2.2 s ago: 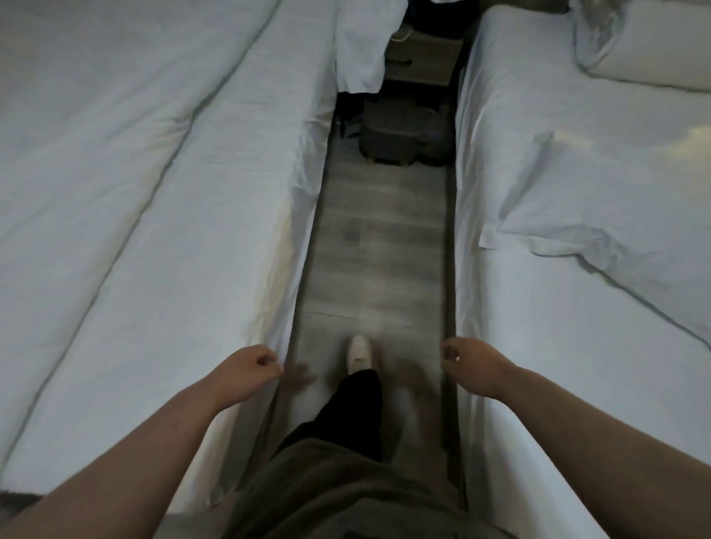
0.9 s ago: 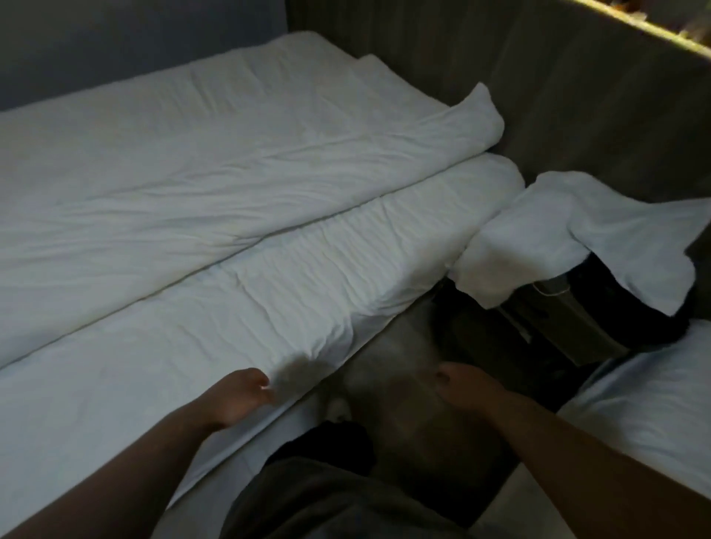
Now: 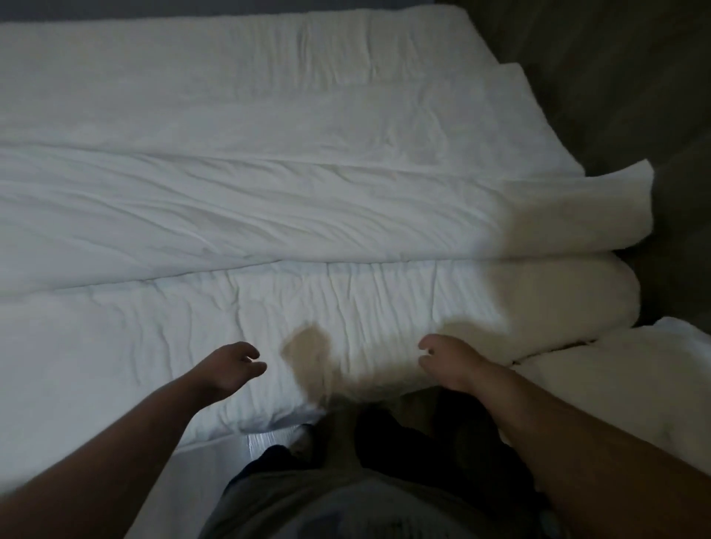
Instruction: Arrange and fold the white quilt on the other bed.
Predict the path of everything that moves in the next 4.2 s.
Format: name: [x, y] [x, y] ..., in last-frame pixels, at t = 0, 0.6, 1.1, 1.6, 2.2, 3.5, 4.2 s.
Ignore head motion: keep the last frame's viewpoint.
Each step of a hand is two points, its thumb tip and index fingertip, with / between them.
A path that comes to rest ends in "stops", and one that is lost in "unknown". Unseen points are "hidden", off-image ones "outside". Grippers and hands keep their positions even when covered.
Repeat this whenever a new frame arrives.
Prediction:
white quilt: [267, 189] [267, 189] [267, 189] [321, 204] [314, 197] [318, 202] [266, 216]
left hand: [263, 365]/[258, 357] [312, 248]/[302, 244] [310, 149]/[308, 153] [305, 147]/[298, 157] [282, 126]/[277, 126] [284, 128]/[277, 129] [172, 129]/[165, 136]
right hand: [419, 357]/[419, 345] [429, 262]/[425, 257] [399, 166]/[402, 164] [380, 151]/[387, 161] [348, 121]/[350, 121] [344, 128]/[347, 126] [298, 105]/[301, 103]

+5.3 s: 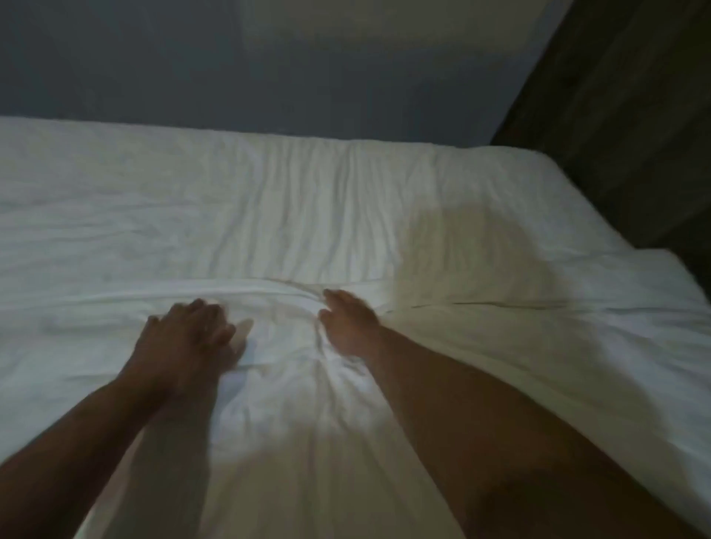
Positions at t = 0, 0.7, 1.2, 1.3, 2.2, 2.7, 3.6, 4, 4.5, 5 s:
white quilt: [311, 400] [576, 397] [596, 371] [593, 363] [526, 364] [527, 371] [600, 397] [341, 411] [292, 415] [309, 421]
left hand: [240, 330]/[227, 330] [523, 340]/[507, 306] [512, 330]/[503, 314] [500, 303]/[497, 293] [461, 274]/[442, 269] [458, 284]/[445, 263] [621, 381]/[567, 343] [289, 345]/[261, 336] [199, 296]/[180, 299] [290, 398]/[256, 352]
right hand: [324, 309]/[328, 291] [678, 338]/[677, 302] outside outside [612, 285]/[611, 276] [617, 302]/[624, 286] outside [419, 358]/[416, 319] [364, 378]/[392, 323] [357, 376]/[387, 332]

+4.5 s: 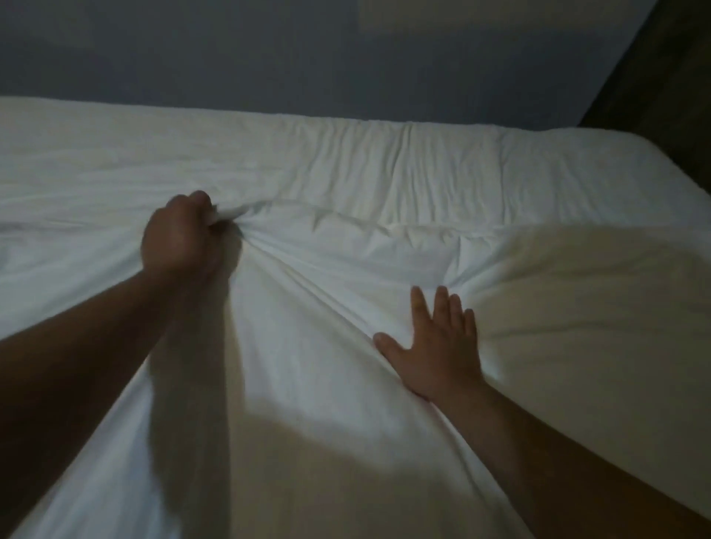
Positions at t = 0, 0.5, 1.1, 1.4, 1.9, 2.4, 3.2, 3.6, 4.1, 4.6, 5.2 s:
white quilt: [311, 372] [319, 370] [335, 346] [329, 379] [342, 401] [324, 392] outside stops
left hand: [228, 229]/[211, 227] [303, 342]/[278, 297] [305, 344]/[285, 302] [291, 424]/[281, 375] [303, 503]/[282, 432] [309, 487]/[288, 418] unknown
right hand: [378, 331]/[418, 284] [376, 337]/[415, 298] [378, 332]/[413, 295] [389, 365]/[413, 340] [434, 492]/[459, 433] [429, 471]/[453, 417] unknown

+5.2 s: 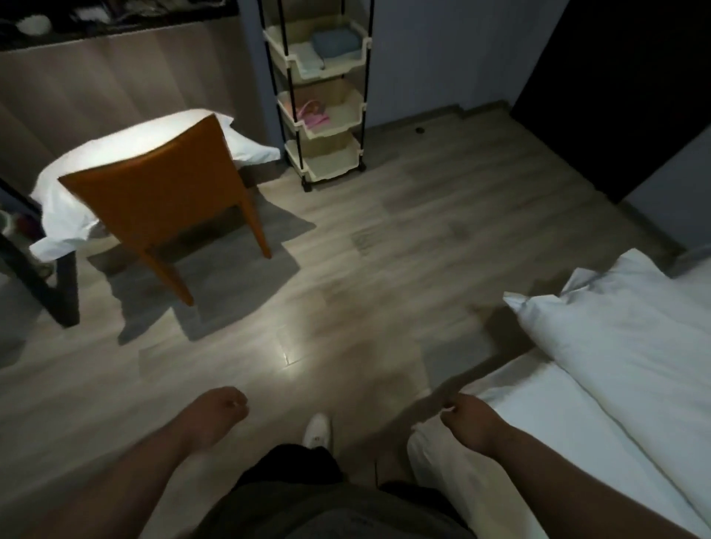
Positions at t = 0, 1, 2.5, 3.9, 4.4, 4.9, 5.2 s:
white quilt: [633, 361] [633, 361] outside outside outside outside outside
left hand: [246, 404]/[247, 403] [443, 183]/[441, 186] [684, 267]/[676, 270] [710, 234]/[703, 242] unknown
right hand: [444, 411]/[439, 412] [547, 267]/[542, 276] [598, 304]/[593, 326] [623, 278]/[606, 289] unknown

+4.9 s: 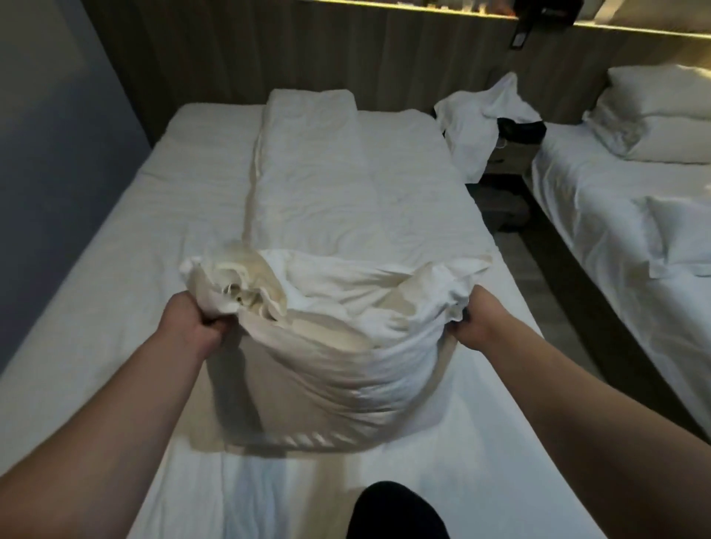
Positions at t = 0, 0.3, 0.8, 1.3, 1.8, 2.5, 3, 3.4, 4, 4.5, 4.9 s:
white quilt: [322, 261] [320, 237] [320, 231] [326, 224] [326, 220] [328, 210] [322, 222] [319, 229] stops
left hand: [219, 292]/[228, 273] [223, 216]/[238, 220] [283, 254]/[244, 263] [295, 272]/[272, 272] [294, 267]/[287, 269] [285, 235]/[263, 234] [290, 262]/[274, 253] [306, 285]/[292, 283] [312, 427]/[307, 411] outside outside
right hand: [445, 291]/[433, 290] [416, 239]/[420, 234] [360, 258]/[394, 247] [363, 268]/[386, 255] [367, 267]/[377, 256] [357, 227]/[367, 216] [352, 250]/[362, 238] [364, 278]/[368, 280] [418, 440]/[432, 469] outside outside

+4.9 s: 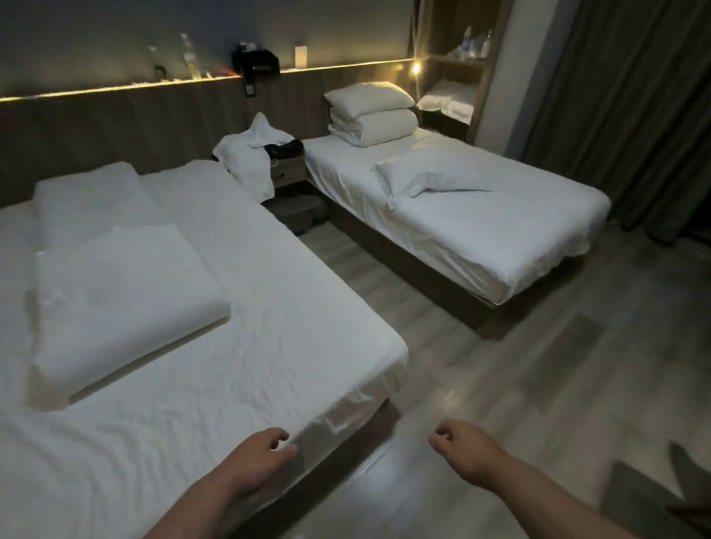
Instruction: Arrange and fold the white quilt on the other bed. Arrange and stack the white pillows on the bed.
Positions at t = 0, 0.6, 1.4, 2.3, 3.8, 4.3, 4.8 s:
left hand: [296, 446]/[291, 435] [354, 371]/[348, 365] [400, 301]/[390, 303] [402, 235]/[398, 240] [292, 183]/[285, 191] [276, 178]/[272, 189] [271, 187]/[270, 198]
right hand: [431, 435]/[445, 451] [467, 377]/[471, 377] [491, 300]/[491, 304] [464, 212]/[466, 217] [309, 154]/[308, 159] [270, 153]/[274, 154] [250, 167]/[247, 173]

